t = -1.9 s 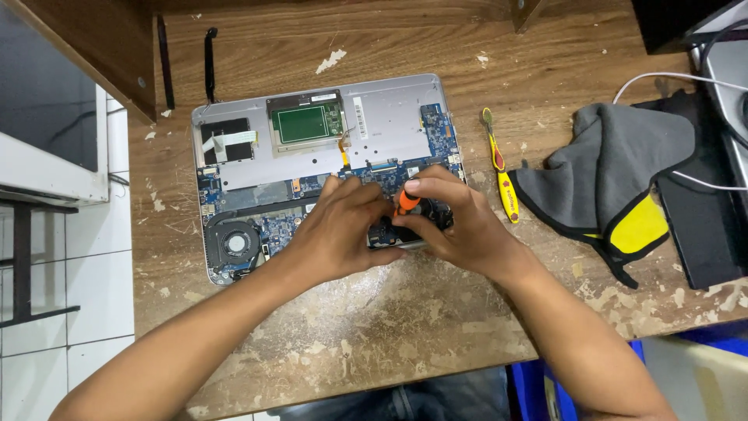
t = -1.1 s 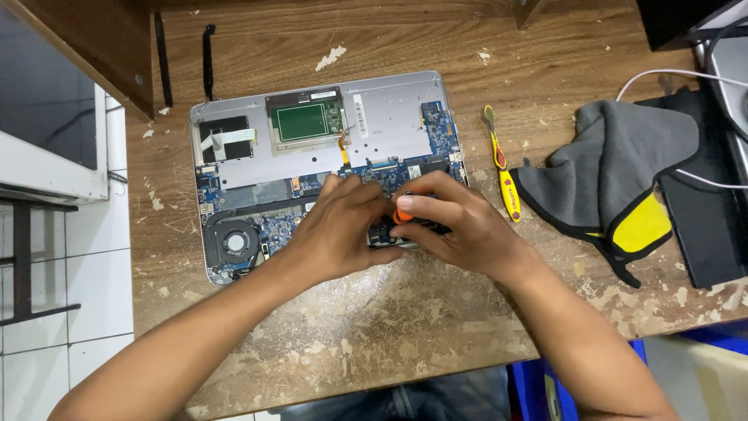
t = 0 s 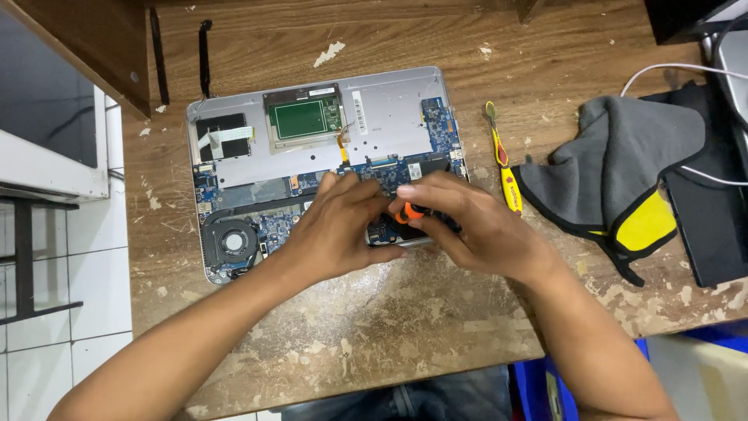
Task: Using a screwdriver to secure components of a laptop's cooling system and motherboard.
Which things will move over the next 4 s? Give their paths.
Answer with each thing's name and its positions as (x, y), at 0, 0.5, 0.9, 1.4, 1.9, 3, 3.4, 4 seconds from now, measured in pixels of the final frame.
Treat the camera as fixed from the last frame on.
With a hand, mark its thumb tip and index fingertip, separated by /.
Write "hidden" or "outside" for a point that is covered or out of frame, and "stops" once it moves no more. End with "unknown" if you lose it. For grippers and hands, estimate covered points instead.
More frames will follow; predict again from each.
orange and black screwdriver: (410, 210) (412, 210) (413, 214) (422, 206) (421, 206) (425, 196) (421, 203) (417, 203)
right hand: (408, 224)/(393, 193) (411, 223)/(394, 191) (413, 225)/(396, 199) (415, 221)/(410, 177) (414, 219)/(404, 179) (413, 212)/(414, 156) (415, 217)/(407, 173) (416, 220)/(404, 175)

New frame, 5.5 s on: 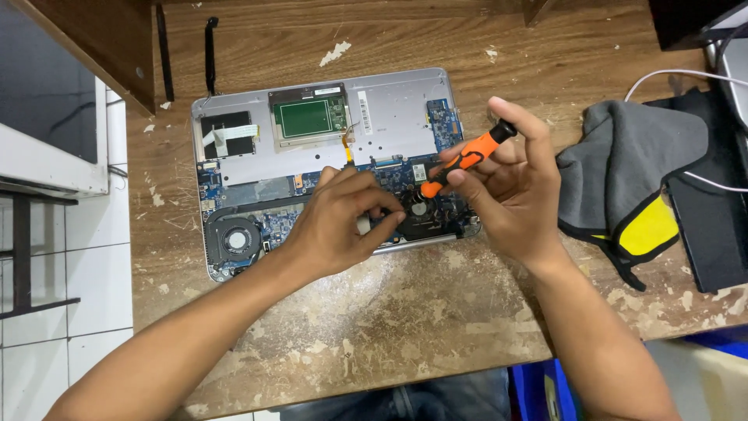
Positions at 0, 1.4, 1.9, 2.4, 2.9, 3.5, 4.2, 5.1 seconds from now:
orange and black screwdriver: (465, 159) (417, 182) (405, 197) (411, 189) (407, 193) (461, 162) (471, 193) (468, 191)
opened silver laptop: (332, 172) (332, 191) (343, 209) (351, 209) (351, 208) (350, 207) (338, 189) (335, 166)
left hand: (403, 218)/(399, 215) (326, 205)/(343, 185) (317, 200)/(329, 184) (309, 183)/(319, 161) (336, 177)/(337, 166) (415, 238)/(409, 200) (408, 288)/(398, 237) (424, 276)/(415, 262)
right hand: (452, 172)/(492, 105) (411, 196)/(428, 131) (401, 205)/(410, 144) (412, 193)/(437, 145) (406, 197)/(428, 146) (451, 157)/(485, 112) (451, 195)/(491, 159) (449, 198)/(471, 169)

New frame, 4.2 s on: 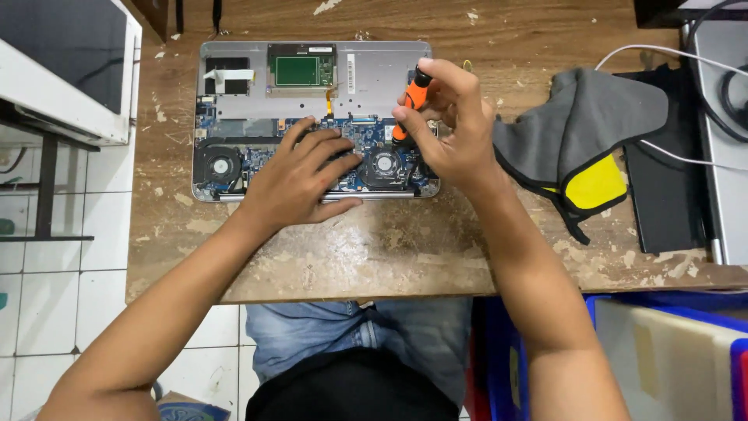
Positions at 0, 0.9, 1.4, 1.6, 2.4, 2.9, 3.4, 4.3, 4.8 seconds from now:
orange and black screwdriver: (411, 103) (410, 102) (406, 125) (414, 119) (428, 116) (425, 120) (426, 114) (408, 118) (424, 107)
opened silver laptop: (317, 119) (317, 100) stops
left hand: (364, 204)/(359, 156) (379, 195)/(373, 183) (393, 173)/(380, 155) (408, 174)/(393, 151) (405, 176)/(397, 138) (402, 167)/(395, 142) stops
right hand: (397, 108)/(424, 67) (396, 111)/(409, 77) (396, 140)/(423, 92) (405, 128)/(425, 90) (420, 128)/(449, 90) (414, 133)/(438, 100) (399, 133)/(436, 90) (401, 136)/(415, 99) (421, 127)/(446, 76)

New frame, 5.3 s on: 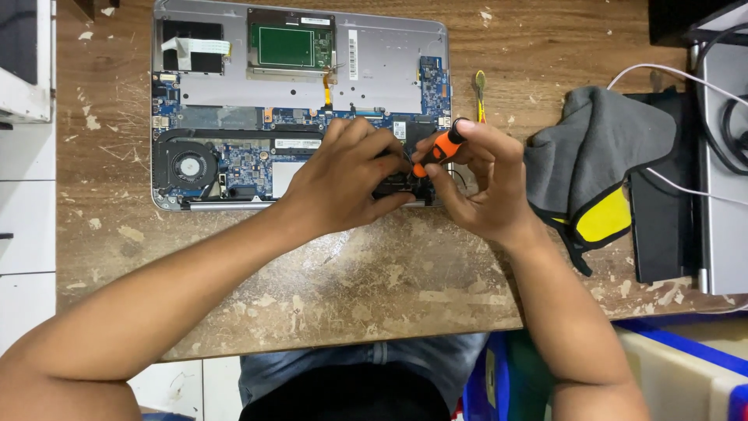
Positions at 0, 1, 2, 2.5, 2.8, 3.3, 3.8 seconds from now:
right hand: (429, 167)/(465, 122) (425, 178)/(457, 138) (424, 176)/(456, 133) (421, 176)/(442, 137) (425, 175)/(452, 132) (424, 177)/(439, 139) (427, 173)/(447, 128)

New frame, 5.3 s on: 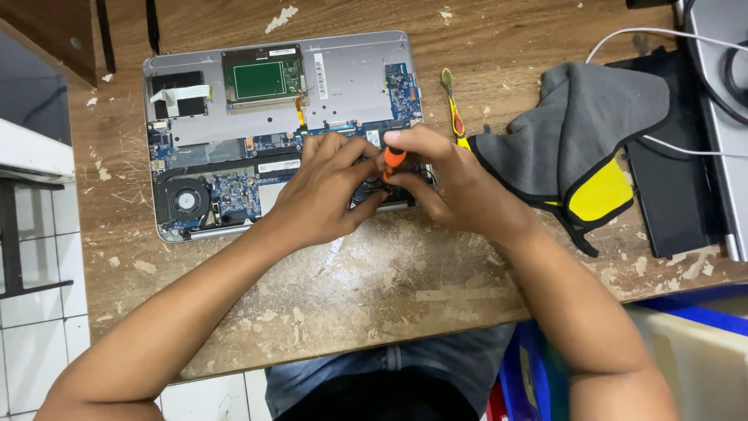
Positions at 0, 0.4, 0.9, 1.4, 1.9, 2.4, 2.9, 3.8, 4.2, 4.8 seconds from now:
orange and black screwdriver: (393, 158) (394, 163) (391, 168) (396, 159) (409, 146) (418, 130) (415, 139) (296, 99) (306, 117) (368, 120)
opened silver laptop: (285, 134) (285, 134) (285, 134) (285, 134) (285, 134) (285, 134) (285, 134) (290, 131) (289, 131) (328, 168)
left hand: (380, 201)/(376, 185) (380, 200)/(377, 182) (381, 199)/(379, 183) (381, 198)/(374, 183) (380, 198)/(380, 177) (383, 191)/(381, 184) (377, 187)/(372, 183) (267, 150)/(263, 147) (253, 136)/(261, 139) (314, 183)/(316, 185)
right hand: (389, 182)/(383, 133) (386, 185)/(381, 140) (396, 187)/(383, 152) (392, 179)/(390, 134) (399, 169)/(421, 105) (406, 156)/(443, 85) (403, 159)/(449, 99) (296, 114)/(331, 32) (308, 123)/(340, 58) (364, 128)/(408, 71)

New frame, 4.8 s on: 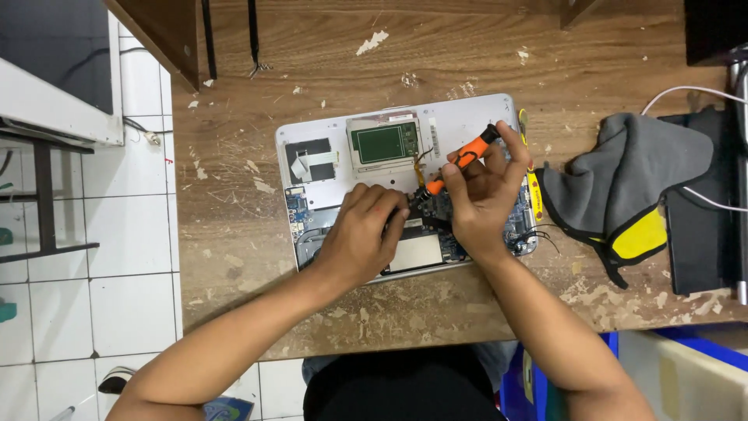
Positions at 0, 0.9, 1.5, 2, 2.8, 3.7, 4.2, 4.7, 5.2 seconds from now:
orange and black screwdriver: (458, 161) (456, 155) (463, 148) (461, 150) (455, 162) (361, 225) (356, 197) (344, 190) (342, 189)
opened silver laptop: (404, 191) (407, 193) (406, 193) (406, 193) (407, 192) (424, 167) stops
left hand: (403, 211)/(405, 212) (387, 151)/(387, 151) (378, 148)/(383, 147) (388, 162)/(387, 163) (396, 179)/(392, 184) (369, 288)/(307, 244) (370, 273)/(314, 224) (368, 268)/(318, 231) (365, 261)/(312, 221)
right hand: (451, 166)/(505, 127) (449, 159)/(503, 134) (456, 151)/(513, 127) (458, 151)/(514, 126) (447, 168)/(502, 138) (356, 233)/(382, 194) (354, 202)/(381, 163) (343, 200)/(367, 159) (337, 198)/(363, 157)

